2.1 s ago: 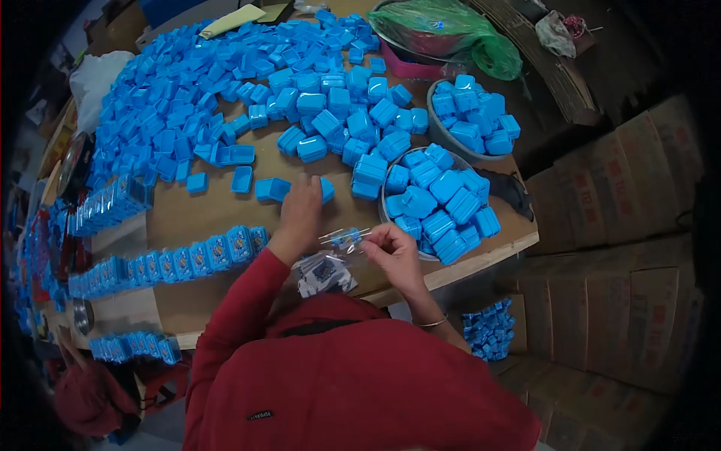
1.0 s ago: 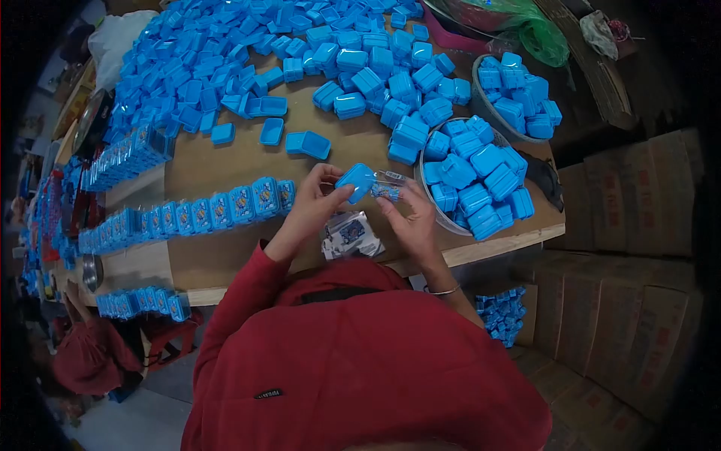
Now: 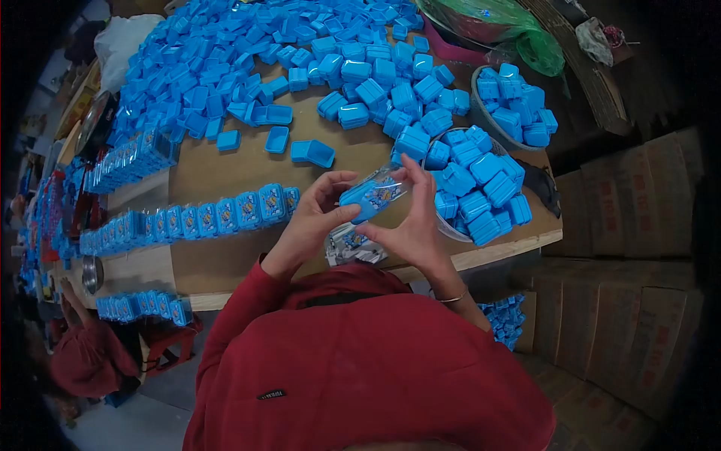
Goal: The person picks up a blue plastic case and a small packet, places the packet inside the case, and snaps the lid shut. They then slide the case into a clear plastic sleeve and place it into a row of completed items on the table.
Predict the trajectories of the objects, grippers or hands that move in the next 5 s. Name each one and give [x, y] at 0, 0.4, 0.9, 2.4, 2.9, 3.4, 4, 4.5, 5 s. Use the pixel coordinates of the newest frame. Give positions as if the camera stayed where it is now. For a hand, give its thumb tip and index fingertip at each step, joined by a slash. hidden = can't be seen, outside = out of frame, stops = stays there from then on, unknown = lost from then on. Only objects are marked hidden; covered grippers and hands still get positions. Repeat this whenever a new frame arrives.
blue plastic case: [363, 200] [369, 200] [362, 200] [142, 227] stops
clear printed plastic sleeve: [380, 192] [373, 198] [366, 201] [142, 227] stops
clear printed plastic sleeve: hidden hidden hidden [351, 237] [369, 219] [374, 209] [385, 206] [402, 181] [396, 174]
blue plastic case half: [321, 154] [321, 154] [321, 154] [321, 154] [321, 154] [321, 154] [321, 160] [320, 169] [349, 188]
left hand: [357, 209]/[355, 175] [368, 214]/[363, 186] [358, 224]/[353, 194] [209, 223]/[194, 214] [363, 222]/[363, 225] [372, 216]/[361, 214] [349, 170]/[348, 157] [301, 150]/[323, 145] [360, 190]/[347, 179]
right hand: [363, 226]/[403, 159] [362, 224]/[403, 158] [358, 232]/[385, 172] [366, 226]/[368, 221] [375, 223]/[377, 219] [386, 212]/[391, 213] [398, 208]/[407, 208] [417, 188]/[415, 189] [411, 188]/[412, 187]

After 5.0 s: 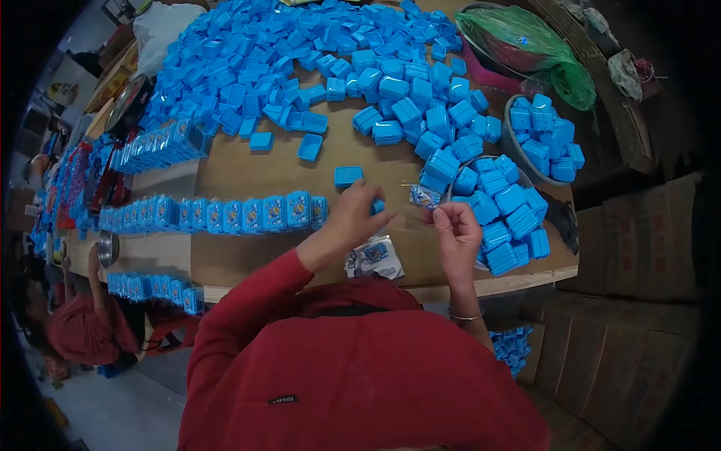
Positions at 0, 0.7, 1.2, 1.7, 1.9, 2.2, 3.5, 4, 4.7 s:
blue plastic case: [386, 132] [401, 171] [346, 195] [331, 201] [331, 205] [329, 212] [321, 215] [320, 222] [284, 228]
clear printed plastic sleeve: [424, 197] [434, 182] [393, 200] [389, 202] [388, 201] [387, 201] [337, 207] [325, 216] [286, 227]
blue plastic case half: [376, 205] [356, 157] stops
left hand: [387, 208]/[375, 196] [393, 185]/[389, 151] [345, 207]/[350, 182] [326, 211]/[329, 185] [331, 220]/[326, 187] [331, 235]/[324, 198] [326, 227]/[308, 191] [321, 234]/[305, 191] [283, 247]/[269, 216]
right hand: [436, 213]/[438, 212] [443, 196]/[447, 199] [404, 210]/[403, 203] [381, 221]/[380, 205] [384, 215]/[380, 206] [378, 218]/[375, 212] [323, 245]/[350, 172] [323, 250]/[339, 182] [281, 256]/[264, 187]

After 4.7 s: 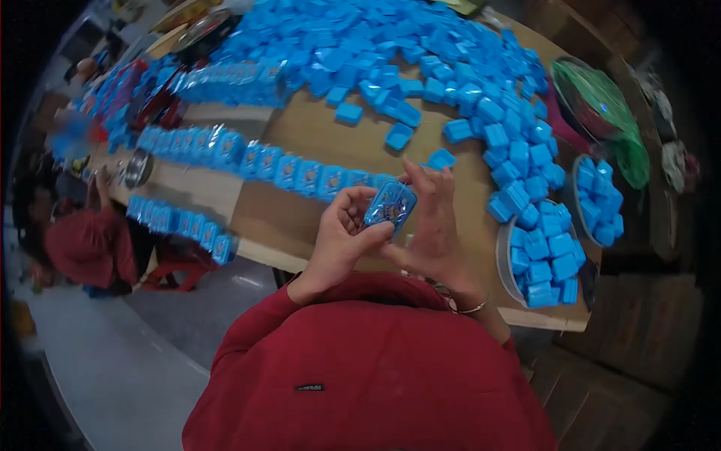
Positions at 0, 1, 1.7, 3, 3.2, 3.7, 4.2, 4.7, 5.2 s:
blue plastic case: [390, 206] [250, 152] stops
clear printed plastic sleeve: [391, 206] [250, 152] stops
blue plastic case: [457, 131] [457, 131] [457, 131] [457, 217] [474, 218] [458, 213] [465, 224] [471, 236] [480, 228]
clear printed plastic sleeve: hidden [434, 254] [453, 251] [466, 263] [466, 250] [493, 229] [491, 234] [490, 237] [483, 227]
left hand: [388, 225]/[375, 190] [383, 255]/[384, 243] [448, 253]/[459, 232] [442, 224]/[452, 211] [465, 233]/[467, 221] [453, 213]/[452, 198] [463, 224]/[459, 212] [471, 236]/[477, 213] [485, 233]/[480, 199]
right hand: [379, 233]/[404, 160] [454, 235]/[462, 234] [470, 250]/[473, 242] [461, 298]/[454, 289] [475, 264]/[470, 256] [489, 235]/[486, 230] [486, 236]/[483, 231] [482, 249]/[493, 237] [462, 245]/[523, 201]

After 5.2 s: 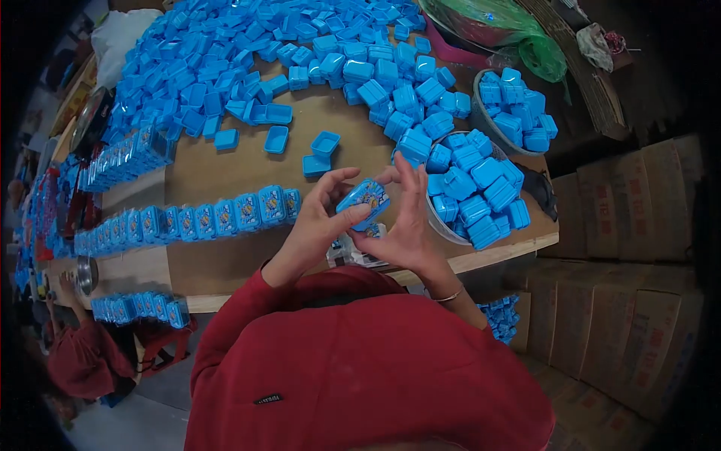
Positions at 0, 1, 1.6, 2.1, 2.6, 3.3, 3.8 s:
blue plastic case: [364, 203] [157, 228] [165, 222] stops
clear printed plastic sleeve: [367, 201] [158, 227] [165, 222] stops
clear printed plastic sleeve: hidden hidden [362, 235] [375, 216] [379, 208] [388, 203] [360, 232]
left hand: [368, 208]/[357, 172] [162, 292]/[156, 283] [304, 271]/[306, 256] [363, 222]/[359, 224] [364, 207]/[363, 189] [311, 97]/[300, 93] [302, 77]/[285, 67]
right hand: [355, 228]/[395, 156] [170, 239]/[149, 204] [370, 218]/[377, 210] [375, 219]/[379, 211] [400, 210]/[402, 200] [397, 199]/[405, 198] [369, 227]/[376, 220]

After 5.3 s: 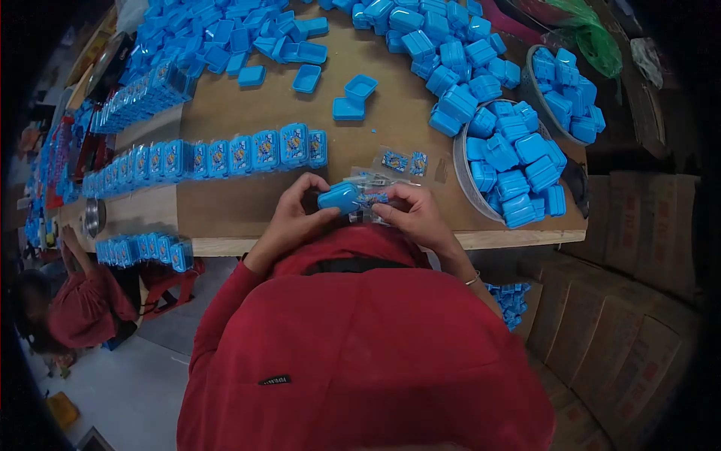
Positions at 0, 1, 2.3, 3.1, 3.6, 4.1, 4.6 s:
blue plastic case: [338, 200] [346, 195] [352, 186] [200, 132] [126, 173] [202, 72] [222, 78]
clear printed plastic sleeve: [372, 200] [382, 193] [356, 184] [207, 132] [132, 175] [206, 74] [223, 79]
left hand: [334, 213]/[328, 191] [346, 220]/[341, 175] [351, 205]/[351, 172] [185, 151]/[185, 123] [113, 184]/[113, 162] [190, 66]/[193, 69] [218, 77]/[214, 84]
right hand: [378, 208]/[374, 203] [380, 201]/[377, 194] [364, 217]/[367, 124] [291, 104]/[285, 50] [233, 61]/[218, 64] outside/[229, 1] [308, 61]/[271, 42]

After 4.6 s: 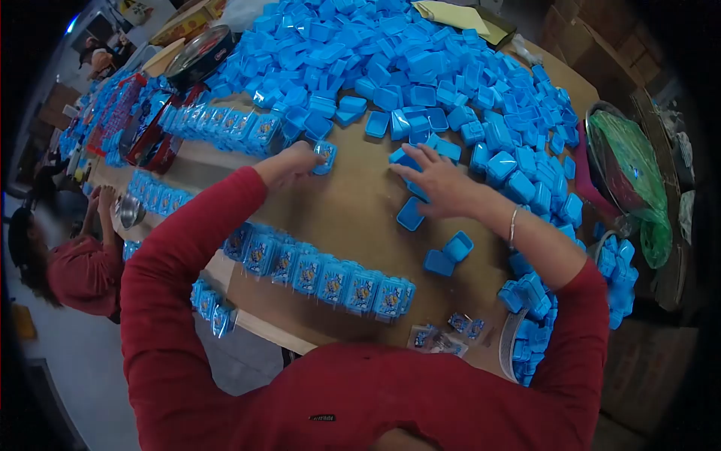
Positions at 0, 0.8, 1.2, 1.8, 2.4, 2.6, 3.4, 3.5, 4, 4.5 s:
blue plastic case: [322, 158] [294, 151] hidden hidden hidden [294, 155] stops
clear printed plastic sleeve: [322, 158] [294, 151] hidden hidden hidden [294, 155] stops
clear printed plastic sleeve: [474, 328] [474, 328] [474, 328] [474, 328] [474, 328] [474, 328] [464, 323] [469, 328] [476, 333] [483, 340]
blue plastic case: hidden hidden hidden hidden [497, 158] [462, 263] [476, 281] stops
blue plastic case: hidden hidden hidden hidden [470, 119] [476, 132] [477, 253] [491, 274] stops
blue plastic case half: [411, 214] [433, 180] [433, 180] hidden hidden hidden hidden hidden hidden hidden
left hand: [323, 163]/[314, 165] [297, 185]/[308, 156] [326, 137]/[336, 112] [333, 106]/[336, 91] [430, 133]/[450, 110] [465, 144]/[483, 113] [457, 249]/[482, 225] [468, 286]/[494, 253] [471, 345]/[467, 340] [473, 349]/[470, 341]
right hand: [423, 202]/[396, 164] [406, 80]/[394, 42] [445, 268]/[428, 214] [440, 106]/[437, 71] [503, 174]/[499, 141] [473, 274]/[463, 248] [468, 332]/[476, 331] [475, 340]/[481, 338] [477, 344]/[477, 339] [485, 350]/[491, 346]

